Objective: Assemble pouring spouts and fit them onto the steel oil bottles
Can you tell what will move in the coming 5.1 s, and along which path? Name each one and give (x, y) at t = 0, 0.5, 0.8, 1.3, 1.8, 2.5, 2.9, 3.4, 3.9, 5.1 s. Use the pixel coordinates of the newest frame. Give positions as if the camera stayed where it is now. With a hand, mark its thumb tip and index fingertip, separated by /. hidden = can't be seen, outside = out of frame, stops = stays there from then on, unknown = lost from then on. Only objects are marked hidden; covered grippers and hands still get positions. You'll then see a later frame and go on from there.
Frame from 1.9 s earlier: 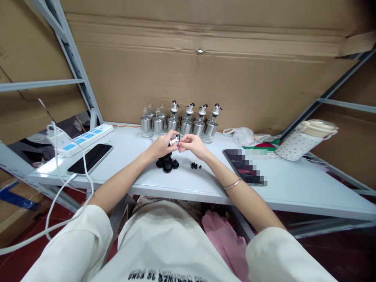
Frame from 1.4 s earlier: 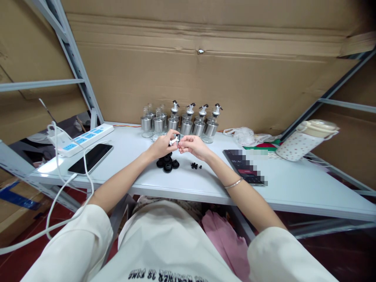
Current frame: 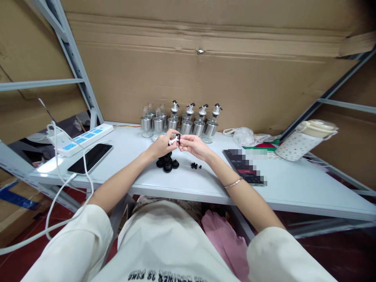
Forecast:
right hand: (180, 142)/(179, 142) (179, 143)/(179, 142) (179, 144)/(179, 142) (179, 144)/(178, 142) (178, 142)/(176, 140) (178, 144)/(178, 141) (178, 143)/(177, 141) (179, 141)/(177, 137) (180, 137)/(176, 132) (179, 138)/(176, 133)

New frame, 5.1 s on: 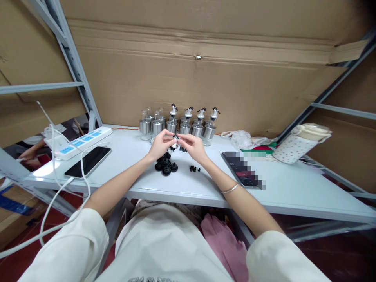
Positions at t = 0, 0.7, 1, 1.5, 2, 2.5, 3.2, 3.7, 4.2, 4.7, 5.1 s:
pouring spout with black lever and stopper: (176, 141) (178, 142) (181, 143) (182, 145) (183, 144) (181, 143) (183, 144) stops
left hand: (178, 141)/(172, 137) (175, 136)/(171, 139) (178, 144)/(177, 138) (179, 148)/(178, 145) (179, 146)/(177, 142) (178, 142)/(176, 137) (180, 147)/(179, 142) stops
right hand: (178, 141)/(175, 136) (176, 149)/(173, 137) (182, 147)/(176, 137) (179, 150)/(176, 136) (181, 146)/(178, 137) (177, 143)/(179, 132) (174, 147)/(182, 129) (175, 147)/(181, 132) stops

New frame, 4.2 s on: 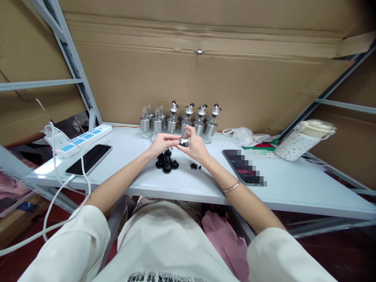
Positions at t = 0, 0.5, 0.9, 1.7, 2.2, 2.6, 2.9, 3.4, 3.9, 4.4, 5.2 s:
pouring spout with black lever and stopper: (184, 142) (184, 142) (185, 143) (185, 146) (185, 145) (188, 142) (191, 141) (194, 139) (207, 140) (194, 137) (193, 144)
steel-sleeved glass oil bottle: (157, 125) (157, 125) (157, 125) (157, 125) (157, 125) (157, 125) (156, 124) (159, 116) (191, 165) (188, 170) (188, 171)
left hand: (181, 143)/(181, 138) (181, 142)/(181, 138) (181, 143)/(182, 140) (180, 147)/(182, 145) (179, 144)/(183, 144) (167, 134)/(170, 129) (159, 119)/(153, 109) (159, 100)/(151, 92) (197, 160)/(197, 143) (193, 156)/(189, 140) (192, 156)/(189, 142)
right hand: (175, 144)/(183, 130) (176, 144)/(183, 130) (175, 145)/(182, 132) (177, 147)/(181, 139) (178, 146)/(183, 142) (180, 142)/(187, 142) (183, 142)/(189, 142) (187, 139)/(192, 141) (209, 121)/(204, 137) (205, 113)/(196, 136) (200, 125)/(192, 144)

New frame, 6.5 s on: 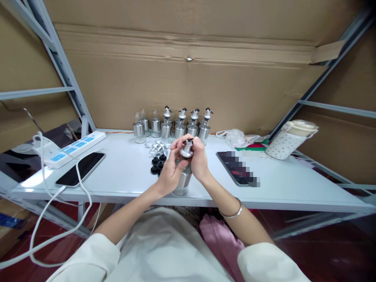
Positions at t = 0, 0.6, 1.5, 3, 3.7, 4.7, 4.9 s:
pouring spout with black lever and stopper: (187, 149) (161, 86) (154, 111) stops
steel-sleeved glass oil bottle: (183, 177) (160, 122) (153, 129) stops
white plastic spout body: hidden hidden hidden (162, 148) (173, 146) stops
left hand: (186, 160)/(186, 147) (163, 103)/(160, 92) (155, 118)/(152, 113) (166, 149)/(166, 149) (170, 148)/(172, 149) (171, 149)/(170, 151) (170, 149)/(169, 151)
right hand: (194, 135)/(180, 149) (211, 108)/(202, 111) (201, 120)/(196, 123) (183, 138)/(182, 141) (175, 144)/(175, 147) (186, 168)/(186, 167) (183, 166)/(184, 165)

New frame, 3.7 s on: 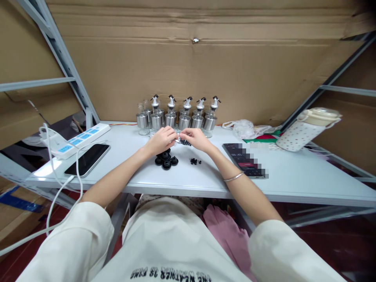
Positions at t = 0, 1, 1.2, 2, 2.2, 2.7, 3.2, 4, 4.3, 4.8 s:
small black spout cap: hidden (191, 159) (188, 156) (195, 152) (196, 151) (196, 152) (188, 137) (183, 135) stops
right hand: (179, 135)/(180, 139) (191, 160)/(190, 159) (187, 158)/(189, 157) (193, 157)/(199, 153) (194, 158)/(199, 154) (197, 160)/(198, 156) (187, 141)/(188, 139) (184, 135)/(183, 134) (184, 133)/(179, 134) (185, 136)/(179, 135)

